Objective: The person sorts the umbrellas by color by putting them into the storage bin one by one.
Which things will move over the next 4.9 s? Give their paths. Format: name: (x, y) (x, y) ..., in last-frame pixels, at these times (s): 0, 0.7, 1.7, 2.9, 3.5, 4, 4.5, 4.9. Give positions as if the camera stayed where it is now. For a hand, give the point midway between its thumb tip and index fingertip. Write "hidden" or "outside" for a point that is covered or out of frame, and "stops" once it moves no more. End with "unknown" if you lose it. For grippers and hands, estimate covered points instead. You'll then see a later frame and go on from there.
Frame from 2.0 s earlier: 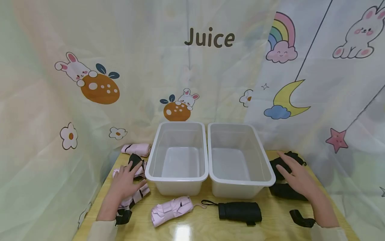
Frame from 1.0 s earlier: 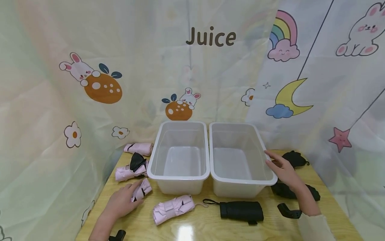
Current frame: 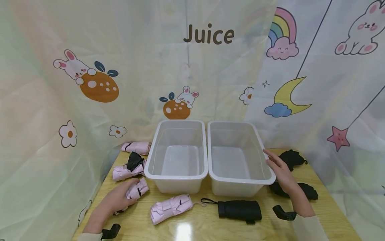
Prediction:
pink folded umbrella: (134, 193) (121, 164) (167, 129) (188, 140) (187, 142) (182, 146) stops
left hand: (139, 191) (125, 164) (174, 129) (194, 141) (191, 143) (190, 140) (181, 123) (152, 122)

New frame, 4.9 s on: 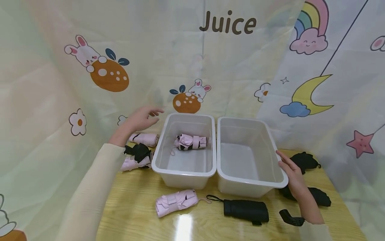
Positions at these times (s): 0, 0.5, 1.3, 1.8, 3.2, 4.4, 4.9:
pink folded umbrella with black flap: (136, 161) (136, 161) (137, 161) (142, 161) (143, 128) (196, 145) (195, 147)
left hand: (162, 116) (136, 137) (137, 155) (146, 161) (142, 129) (200, 143) (199, 147)

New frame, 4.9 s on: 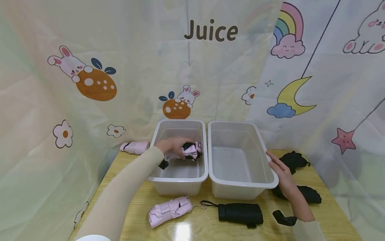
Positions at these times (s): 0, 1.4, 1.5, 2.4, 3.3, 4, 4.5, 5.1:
pink folded umbrella with black flap: (186, 151) (185, 158) (185, 158) (181, 159) stops
pink folded umbrella: (135, 147) (135, 147) (135, 147) (135, 147) (138, 149) (137, 153) (136, 159) (132, 144)
left hand: (191, 151) (189, 158) (189, 158) (144, 131) (144, 148) (144, 154) (142, 159) (137, 143)

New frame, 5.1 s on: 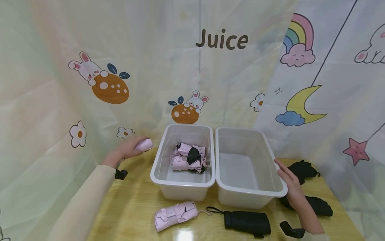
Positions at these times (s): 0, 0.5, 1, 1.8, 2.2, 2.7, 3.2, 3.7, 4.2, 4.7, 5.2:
pink folded umbrella: (141, 146) (151, 129) (180, 127) (191, 139) (192, 142) (196, 143) (196, 144) stops
left hand: (146, 146) (157, 129) (185, 128) (196, 141) (196, 143) (200, 145) (200, 145) (196, 136) (160, 132) (141, 172) (167, 204)

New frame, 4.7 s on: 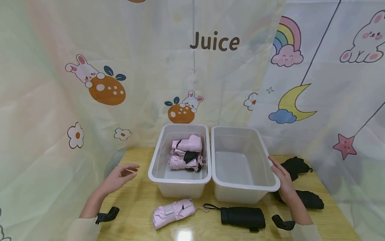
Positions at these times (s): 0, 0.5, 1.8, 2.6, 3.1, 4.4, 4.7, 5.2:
pink folded umbrella: (174, 213) (174, 213) (176, 214) (181, 156) (188, 146) (187, 152) stops
left hand: (139, 172) (164, 202) (182, 217) (184, 158) (191, 148) (191, 154) stops

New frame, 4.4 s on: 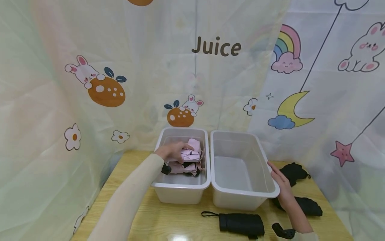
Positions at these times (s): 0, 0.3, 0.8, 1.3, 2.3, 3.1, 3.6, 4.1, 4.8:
left hand: (189, 157) (190, 157) (190, 157) (189, 158) (169, 145) (158, 158) stops
right hand: (273, 168) (273, 168) (273, 167) (273, 167) (273, 168) (273, 167) (282, 171) (295, 200) (291, 208)

